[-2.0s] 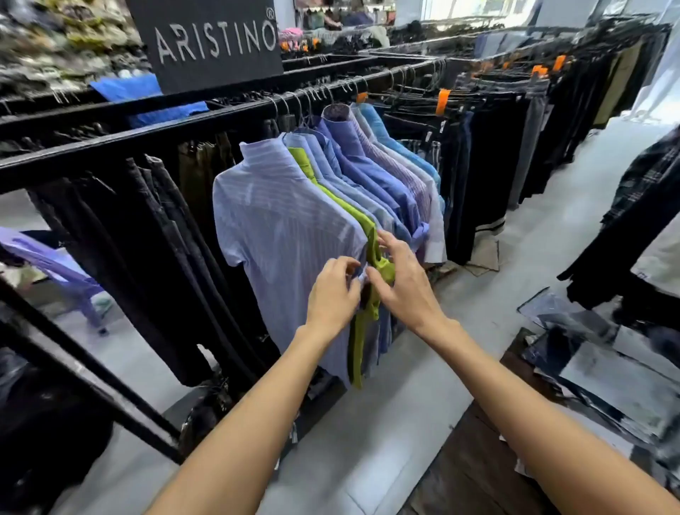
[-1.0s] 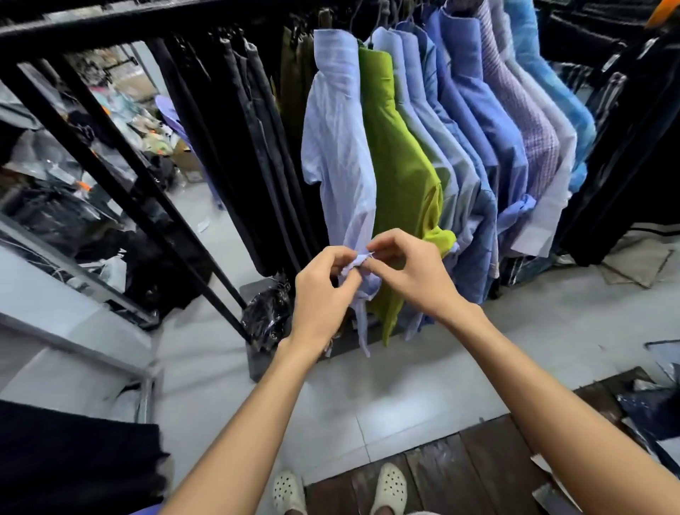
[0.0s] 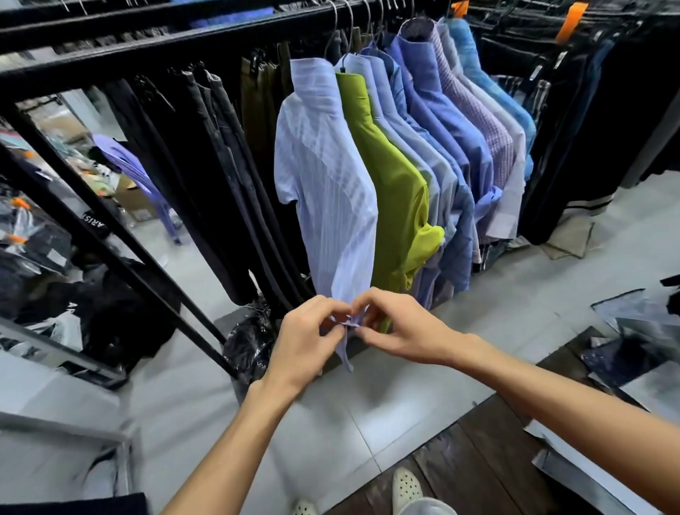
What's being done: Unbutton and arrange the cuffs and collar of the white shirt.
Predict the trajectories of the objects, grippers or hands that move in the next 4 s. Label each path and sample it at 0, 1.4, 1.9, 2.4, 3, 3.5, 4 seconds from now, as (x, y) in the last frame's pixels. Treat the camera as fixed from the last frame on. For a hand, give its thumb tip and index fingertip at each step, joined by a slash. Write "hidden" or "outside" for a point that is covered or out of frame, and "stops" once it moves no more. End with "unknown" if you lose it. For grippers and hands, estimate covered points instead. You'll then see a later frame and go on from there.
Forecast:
pale striped short-sleeve shirt on hanger: (331, 196) (341, 188) (340, 200) (367, 210) (337, 194) (315, 183) (290, 189)
left hand: (339, 327)/(352, 312) (325, 267)/(344, 287) (314, 285)/(316, 281) (378, 247)/(375, 245) (300, 85)/(301, 57) (276, 97)/(273, 98) (253, 93)/(251, 94)
right hand: (358, 327)/(354, 314) (357, 299)/(362, 291) (369, 316)/(368, 307) (400, 159)/(396, 148) (338, 97)/(341, 64) (298, 107)/(289, 81) (271, 124)/(265, 108)

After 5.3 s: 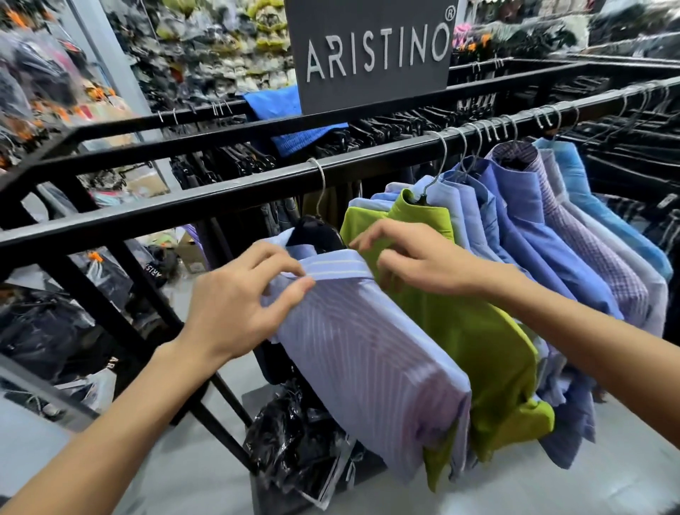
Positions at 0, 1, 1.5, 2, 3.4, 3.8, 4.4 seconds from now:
pale striped short-sleeve shirt on hanger: (367, 361) (336, 377) (324, 382) (327, 379) (274, 398) (215, 437) (118, 493)
left hand: (306, 274)/(302, 275) (288, 277)/(294, 280) (269, 282)/(270, 288) (283, 281)/(277, 287) (224, 321)/(203, 368) (97, 351)/(74, 421) (127, 329)/(121, 342)
right hand: (377, 261)/(360, 253) (315, 231)/(322, 227) (318, 233)/(319, 233) (332, 232)/(322, 222) (203, 262)/(199, 239) (70, 295)/(89, 285) (87, 300)/(80, 303)

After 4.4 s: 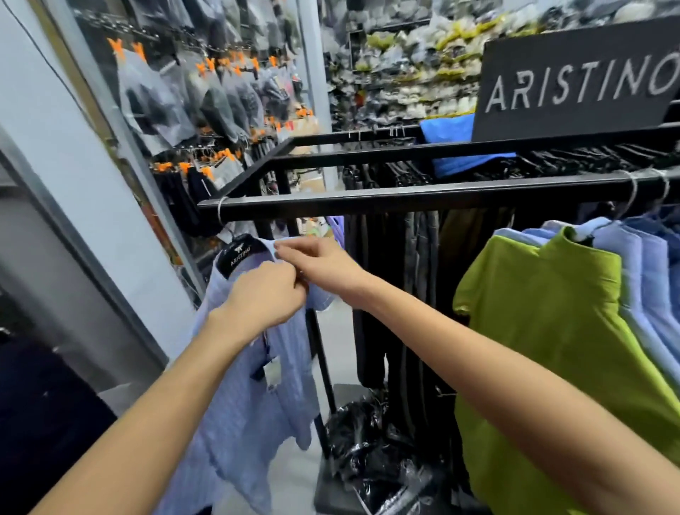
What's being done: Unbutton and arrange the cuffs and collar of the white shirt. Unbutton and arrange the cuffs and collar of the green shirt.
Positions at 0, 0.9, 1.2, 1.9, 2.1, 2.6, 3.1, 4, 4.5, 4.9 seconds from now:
pale striped short-sleeve shirt on hanger: (250, 398) (325, 322) stops
lime green shirt on hanger: (563, 361) (552, 381) (533, 373) (504, 380) (526, 384) (481, 375) (452, 378) (454, 345) (466, 356) (467, 351)
left hand: (297, 280)/(290, 288) (578, 271)/(583, 258) (539, 275)/(530, 265) (474, 250)/(481, 265) (468, 258)/(479, 267) (479, 259)/(486, 260) (467, 281)/(472, 284) (456, 256)/(451, 271) (481, 234)/(475, 240) (483, 248)/(479, 248)
right hand: (282, 251)/(277, 253) (619, 284)/(617, 249) (534, 292)/(543, 264) (586, 322)/(568, 301) (590, 283)/(593, 297) (546, 305)/(541, 299) (505, 325)/(519, 328) (511, 245)/(505, 244) (498, 233)/(491, 239) (506, 267)/(503, 253)

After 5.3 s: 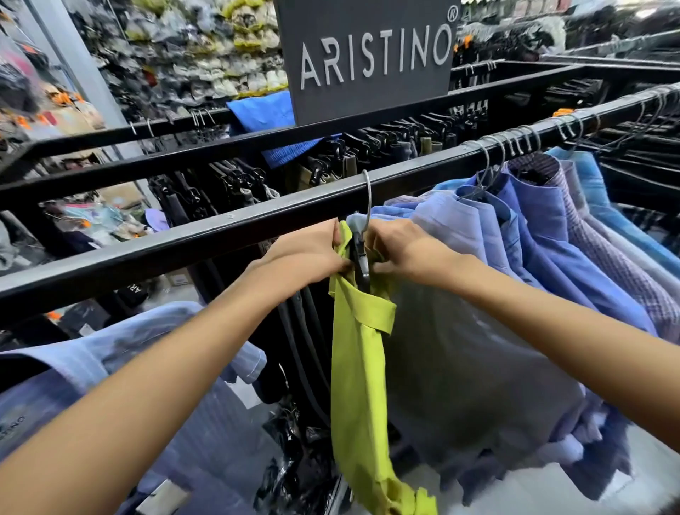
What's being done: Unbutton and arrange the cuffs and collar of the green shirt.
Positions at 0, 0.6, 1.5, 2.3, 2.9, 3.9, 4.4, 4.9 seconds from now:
lime green shirt on hanger: (359, 372) (358, 371) (383, 397) (386, 425) outside outside outside (402, 508)
left hand: (355, 260)/(331, 248) (338, 246)/(332, 237) (365, 364)/(362, 361) outside outside outside outside outside
right hand: (376, 269)/(373, 248) (372, 251)/(367, 239) (398, 331)/(394, 323) outside outside outside outside outside

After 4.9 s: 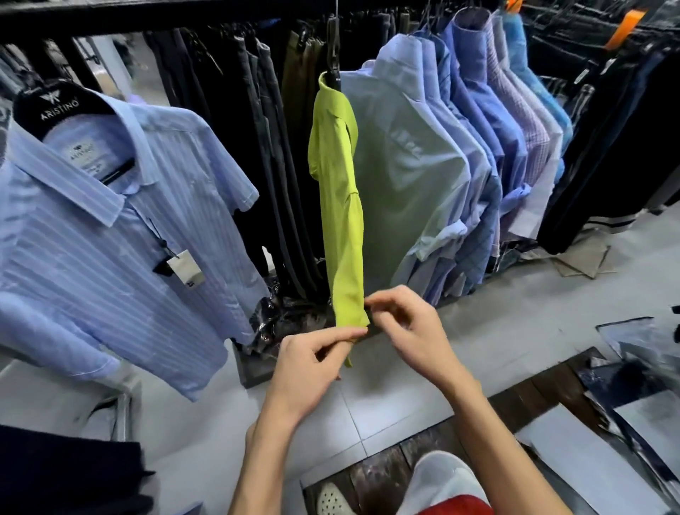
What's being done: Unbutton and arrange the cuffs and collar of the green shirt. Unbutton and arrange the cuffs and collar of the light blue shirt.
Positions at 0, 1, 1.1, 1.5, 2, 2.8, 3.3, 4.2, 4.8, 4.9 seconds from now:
lime green shirt on hanger: (340, 207) (298, 233) (290, 239) (247, 259) (198, 269) (149, 271) (152, 258) stops
plain light blue shirt on hanger: (404, 170) (404, 170) (404, 170) (404, 170) (404, 170) (404, 170) (404, 170) (390, 151) (375, 158) (371, 160)
left hand: (346, 338)/(369, 327) (317, 142)/(292, 131) (304, 127)/(283, 118) (228, 137)/(227, 132) (156, 163)/(143, 149) (77, 166)/(65, 131) (281, 151)/(285, 131) (459, 223)/(458, 204) (403, 266)/(412, 249) (394, 273)/(401, 258)
right hand: (380, 316)/(364, 304) (318, 117)/(307, 115) (306, 117)/(296, 115) (259, 109)/(256, 94) (145, 119)/(149, 99) (109, 146)/(93, 128) (291, 118)/(284, 98) (458, 171)/(462, 156) (412, 246)/(407, 257) (404, 261)/(399, 269)

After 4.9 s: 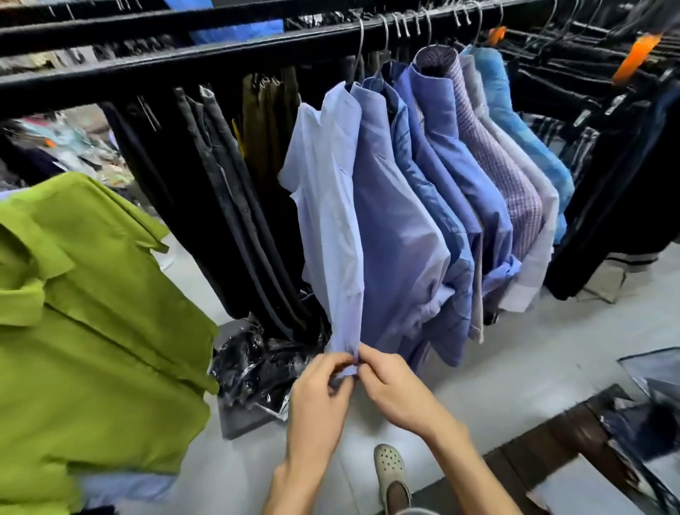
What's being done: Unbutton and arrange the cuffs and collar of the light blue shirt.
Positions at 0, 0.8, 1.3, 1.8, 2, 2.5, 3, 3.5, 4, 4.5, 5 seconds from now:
plain light blue shirt on hanger: (329, 223) (306, 271) (292, 283) (285, 305) (284, 299) (295, 281) (305, 230) (297, 257) (243, 257) (251, 264) (262, 244)
left hand: (351, 376)/(358, 360) (289, 485)/(293, 485) outside outside (174, 468)/(152, 491) (245, 466)/(258, 450) (314, 315)/(322, 292) (256, 211)/(269, 216) (224, 192)/(226, 170) (235, 173)/(241, 144) (209, 206)/(206, 208)
right hand: (361, 365)/(355, 375) (316, 470)/(312, 481) (298, 509)/outside (304, 478)/(306, 474) (314, 445)/(320, 466) (295, 462)/(278, 446) (326, 255)/(357, 214) (269, 239)/(266, 220) (234, 172)/(228, 145) (248, 176)/(259, 167) (282, 247)/(276, 235)

